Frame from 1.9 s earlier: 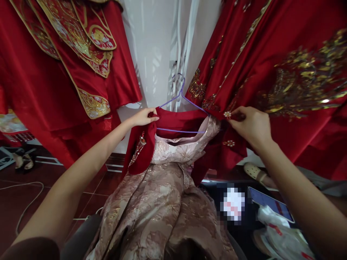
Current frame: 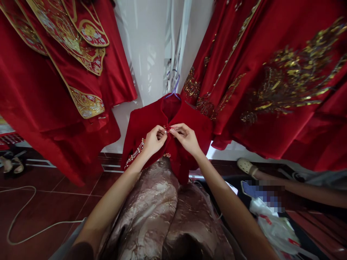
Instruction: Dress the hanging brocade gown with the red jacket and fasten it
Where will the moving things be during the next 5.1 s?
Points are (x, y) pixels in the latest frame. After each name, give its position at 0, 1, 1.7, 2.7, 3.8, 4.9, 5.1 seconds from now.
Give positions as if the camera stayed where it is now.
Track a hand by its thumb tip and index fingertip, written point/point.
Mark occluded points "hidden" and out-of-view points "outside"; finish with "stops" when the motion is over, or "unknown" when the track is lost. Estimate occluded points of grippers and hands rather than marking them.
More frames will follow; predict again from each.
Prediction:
left hand: (166, 134)/(166, 134) (170, 133)/(168, 135) (163, 148)/(166, 144) (155, 145)/(153, 141) (149, 141)/(148, 138) (140, 155)/(133, 140) (141, 154)/(133, 139)
right hand: (172, 132)/(172, 129) (173, 132)/(172, 123) (186, 148)/(185, 149) (168, 155)/(172, 151) (153, 139)/(154, 137) (166, 156)/(164, 154) (163, 160)/(162, 155)

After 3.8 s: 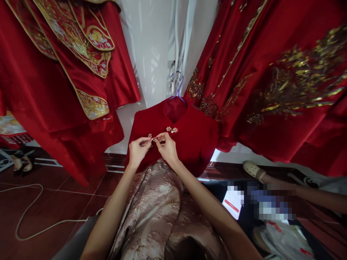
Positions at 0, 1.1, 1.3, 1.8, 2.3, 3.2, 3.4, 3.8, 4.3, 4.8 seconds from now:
left hand: (152, 142)/(152, 139) (143, 156)/(137, 141) (145, 155)/(136, 140) (154, 163)/(155, 153) (157, 167)/(157, 162) (158, 167)/(159, 164) (159, 167)/(160, 165) (157, 168)/(154, 163) (160, 168)/(159, 166) (157, 159)/(156, 157)
right hand: (157, 140)/(158, 138) (169, 158)/(167, 155) (166, 162)/(165, 156) (165, 165)/(168, 162) (172, 163)/(177, 159) (161, 163)/(163, 163) (162, 163)/(163, 163) (170, 159)/(169, 158) (163, 165)/(164, 163) (166, 165)/(167, 163)

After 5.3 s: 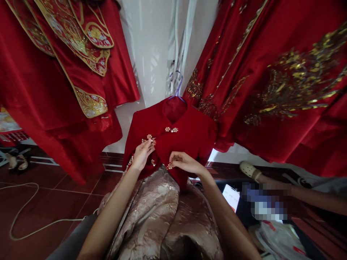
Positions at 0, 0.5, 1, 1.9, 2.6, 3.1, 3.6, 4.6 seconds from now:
red jacket with floral clasps: (171, 142) (171, 141) (173, 142) (172, 116) (129, 160) stops
pink brocade gown: (162, 207) (162, 207) (162, 207) (162, 207) (163, 194) (164, 193) (163, 198) (162, 199)
purple wire hanger: (177, 95) (177, 95) (177, 95) (177, 95) (177, 95) (177, 95) (177, 95) (173, 107)
left hand: (152, 141)/(155, 141) (163, 135)/(164, 135) (174, 131)/(172, 131) (143, 118)/(142, 102) unknown
right hand: (172, 165)/(171, 164) (174, 168)/(173, 167) (180, 169)/(178, 167) (183, 120)/(197, 121) (207, 117)/(206, 121) (212, 116)/(211, 116) (207, 141)/(206, 141) (213, 121)/(213, 122)

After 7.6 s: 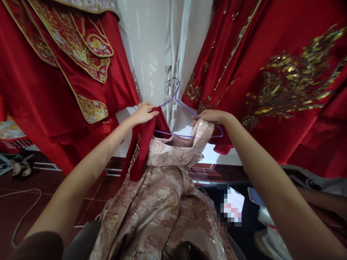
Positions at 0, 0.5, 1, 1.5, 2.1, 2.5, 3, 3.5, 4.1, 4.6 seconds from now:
red jacket with floral clasps: (141, 143) (138, 137) (161, 122) (168, 125) (164, 127) (166, 143) (167, 146) (166, 146) (167, 146) (169, 144)
purple wire hanger: (176, 110) (170, 111) (171, 106) (174, 105) (173, 99) stops
left hand: (158, 113)/(156, 115) (150, 112)/(145, 116) (149, 114)/(148, 112) (152, 119)/(151, 117) (153, 122)/(150, 121) (167, 137)/(166, 129) (166, 138)/(166, 135) (168, 138)/(168, 137) (169, 139)/(170, 139) (158, 143)/(160, 141)

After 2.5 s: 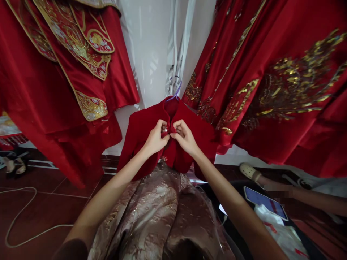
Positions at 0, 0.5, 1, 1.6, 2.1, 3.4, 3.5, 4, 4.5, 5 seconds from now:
left hand: (168, 136)/(167, 128) (168, 138)/(167, 134) (169, 137)/(169, 136) (170, 138)/(172, 138) (159, 142)/(161, 140) (150, 144)/(150, 141) (150, 145)/(150, 142) (150, 145)/(150, 143) (150, 160)/(146, 156) (150, 166)/(149, 164)
right hand: (172, 135)/(174, 131) (173, 136)/(173, 132) (173, 135)/(171, 129) (172, 136)/(171, 126) (185, 152)/(189, 141) (154, 142)/(155, 138) (154, 142)/(155, 139) (154, 141)/(154, 139) (170, 157)/(169, 154) (166, 165)/(168, 161)

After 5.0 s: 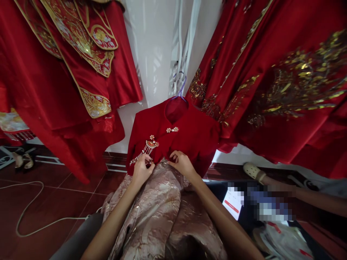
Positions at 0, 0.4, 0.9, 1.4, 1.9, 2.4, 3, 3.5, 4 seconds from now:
right hand: (168, 162)/(170, 159) (169, 167)/(172, 165) (156, 160)/(157, 159) (158, 159)/(158, 159) (159, 162)/(159, 161) (159, 162)/(158, 162) (166, 161)/(166, 155) (160, 165)/(160, 160) (159, 166)/(159, 162)

